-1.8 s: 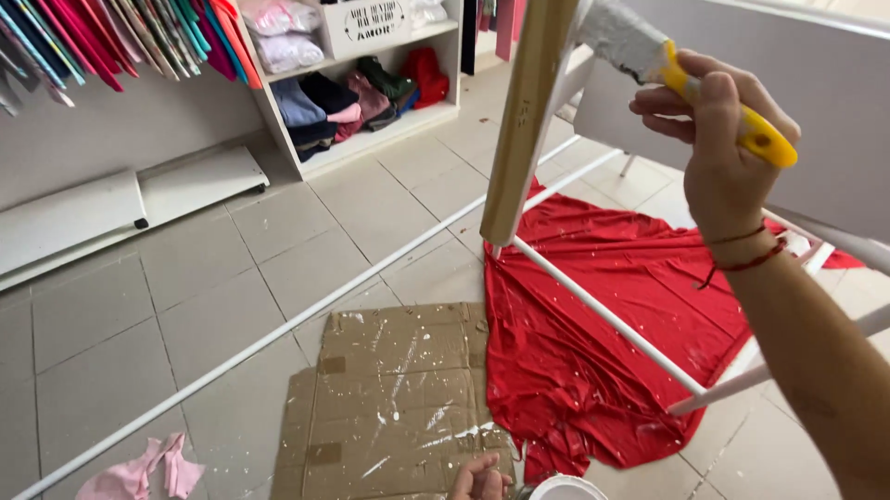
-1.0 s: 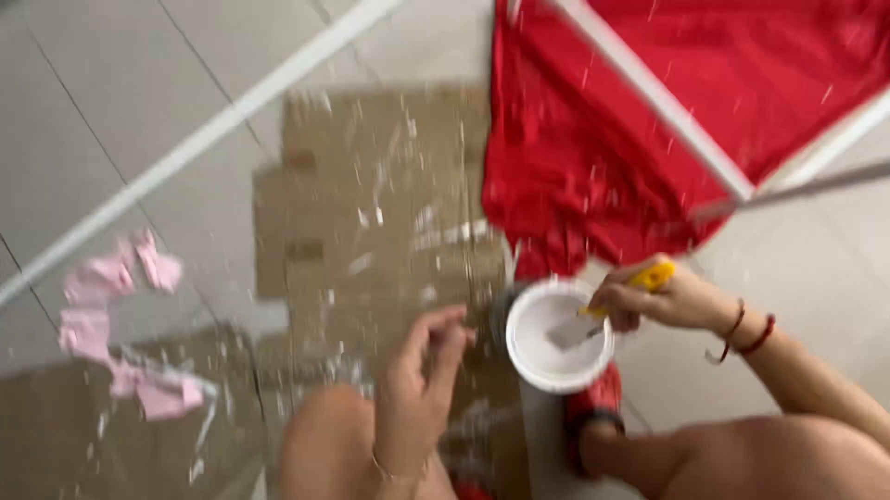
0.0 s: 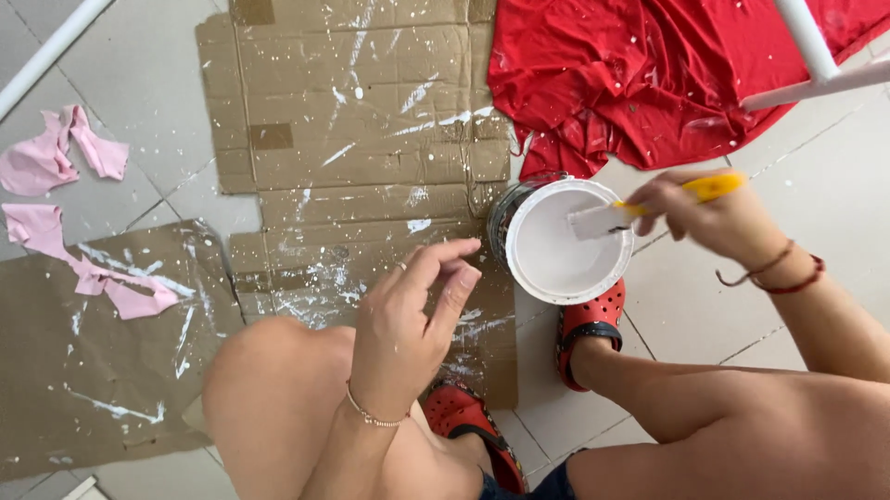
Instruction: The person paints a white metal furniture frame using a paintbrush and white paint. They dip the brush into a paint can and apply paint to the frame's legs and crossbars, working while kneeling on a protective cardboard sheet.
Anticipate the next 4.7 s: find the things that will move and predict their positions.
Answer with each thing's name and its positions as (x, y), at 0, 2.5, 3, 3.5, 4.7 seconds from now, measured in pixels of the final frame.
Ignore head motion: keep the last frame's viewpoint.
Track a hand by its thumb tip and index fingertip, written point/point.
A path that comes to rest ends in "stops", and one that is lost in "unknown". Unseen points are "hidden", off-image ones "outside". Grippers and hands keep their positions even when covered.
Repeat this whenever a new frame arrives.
yellow-handled paintbrush: (640, 207) hidden hidden outside outside

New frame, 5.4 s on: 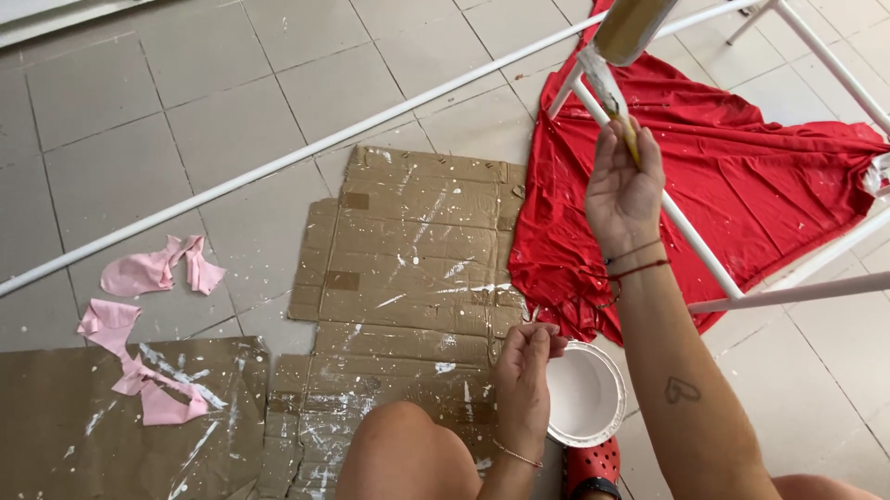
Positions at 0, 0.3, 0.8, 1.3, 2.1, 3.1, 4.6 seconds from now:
yellow-handled paintbrush: (616, 111) (634, 122) (615, 109) (595, 116) (604, 133) (651, 139) outside
left hand: (538, 330)/(553, 334) (541, 332)/(556, 333) (541, 336)/(555, 337) (539, 338)/(554, 338) (554, 339)/(568, 342) (563, 339)/(576, 345) unknown
right hand: (644, 130)/(630, 122) (651, 141)/(640, 132) (635, 132)/(621, 117) (619, 147)/(596, 127) (629, 143)/(610, 133) (677, 155)/(657, 138) outside

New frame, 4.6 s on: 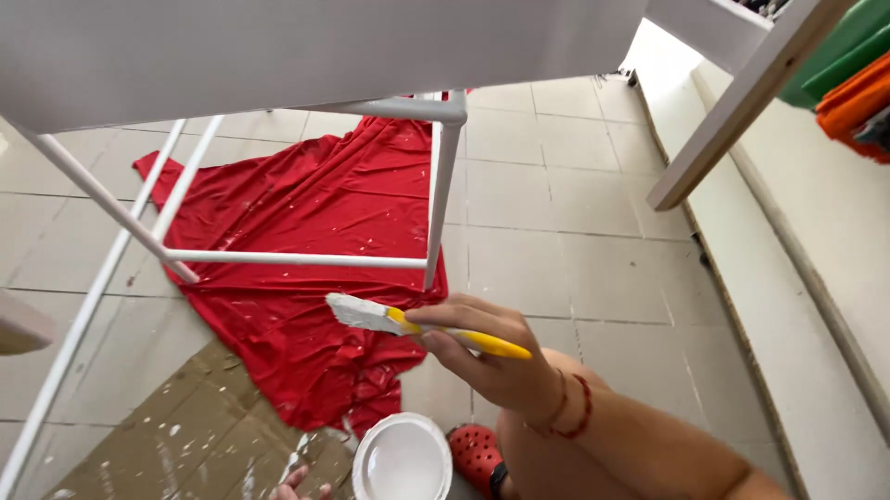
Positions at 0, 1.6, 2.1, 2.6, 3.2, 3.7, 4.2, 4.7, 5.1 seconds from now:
yellow-handled paintbrush: (417, 325) (698, 180) (678, 204) (626, 254) (657, 222) (641, 225) (662, 208) (446, 330) (377, 455)
right hand: (427, 337)/(411, 317) (694, 185)/(695, 173) (699, 213)/(677, 212) (621, 258)/(609, 241) (652, 221)/(648, 202) (638, 226)/(634, 217) (656, 207)/(655, 198) (442, 337)/(433, 330) (381, 466)/(368, 469)

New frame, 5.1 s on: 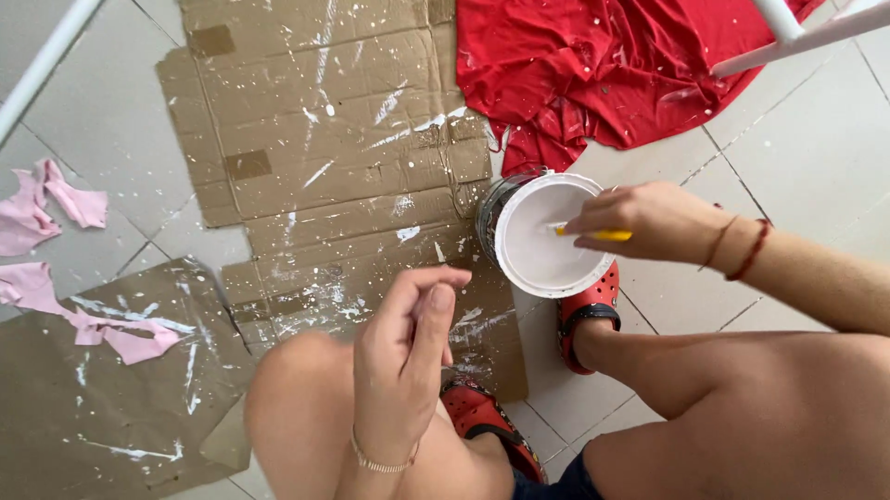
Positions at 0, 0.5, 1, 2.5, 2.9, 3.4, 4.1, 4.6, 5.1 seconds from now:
yellow-handled paintbrush: (584, 232) (625, 193) (656, 178) hidden hidden hidden hidden hidden hidden
left hand: (440, 292)/(466, 284) (416, 330)/(427, 306) (565, 370)/(537, 388) unknown
right hand: (581, 246)/(559, 233) (621, 191)/(614, 199) (655, 184)/(644, 181) unknown

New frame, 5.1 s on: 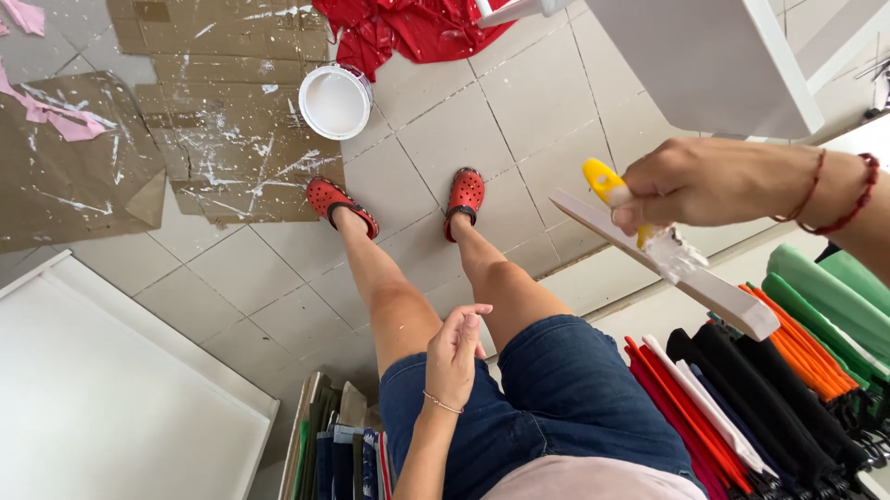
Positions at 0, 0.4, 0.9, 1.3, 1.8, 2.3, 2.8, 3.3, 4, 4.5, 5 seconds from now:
yellow-handled paintbrush: (642, 225) (560, 191) (551, 181) (646, 220) (868, 399) outside outside outside (858, 407) (759, 324) (772, 349)
left hand: (472, 315)/(490, 315) (472, 313)/(490, 309) (467, 312)/(487, 307) (477, 318)/(494, 313) (562, 376)/(572, 362) (642, 424)/(629, 393) (678, 429)/(656, 397) (671, 419)/(670, 396) (716, 387)/(692, 374) (719, 331)/(691, 324) (623, 302)/(606, 304)
right hand: (612, 218)/(665, 226) (546, 194)/(571, 196) (548, 183)/(559, 181) (717, 190)/(725, 193) outside outside outside/(889, 420) outside (877, 403)/(859, 405) (780, 315)/(753, 311) (790, 344)/(766, 331)

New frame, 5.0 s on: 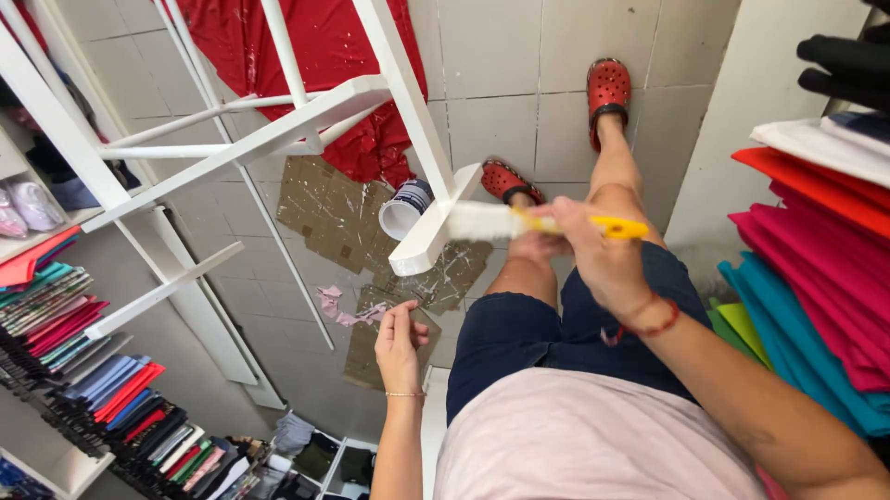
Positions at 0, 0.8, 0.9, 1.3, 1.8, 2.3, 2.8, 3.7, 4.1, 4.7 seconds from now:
yellow-handled paintbrush: (542, 222) (528, 232) (514, 259) (505, 286) (536, 246) (578, 174) (539, 176) (531, 142) (522, 142) (521, 153)
left hand: (402, 307)/(416, 305) (422, 300)/(442, 302) (424, 299)/(442, 300) (435, 305)/(446, 314) (435, 297)/(455, 298) (451, 278)/(473, 282) (467, 256)/(484, 262) (475, 246)/(493, 253) (473, 244)/(491, 249) (466, 253)/(485, 256)
right hand: (552, 201)/(530, 209) (532, 223)/(513, 228) (514, 249)/(491, 253) (512, 269)/(486, 276) (552, 231)/(526, 235) (587, 162)/(571, 165) (546, 160)/(530, 175) (534, 138)/(526, 137) (529, 142)/(519, 140) (520, 140)/(516, 158)

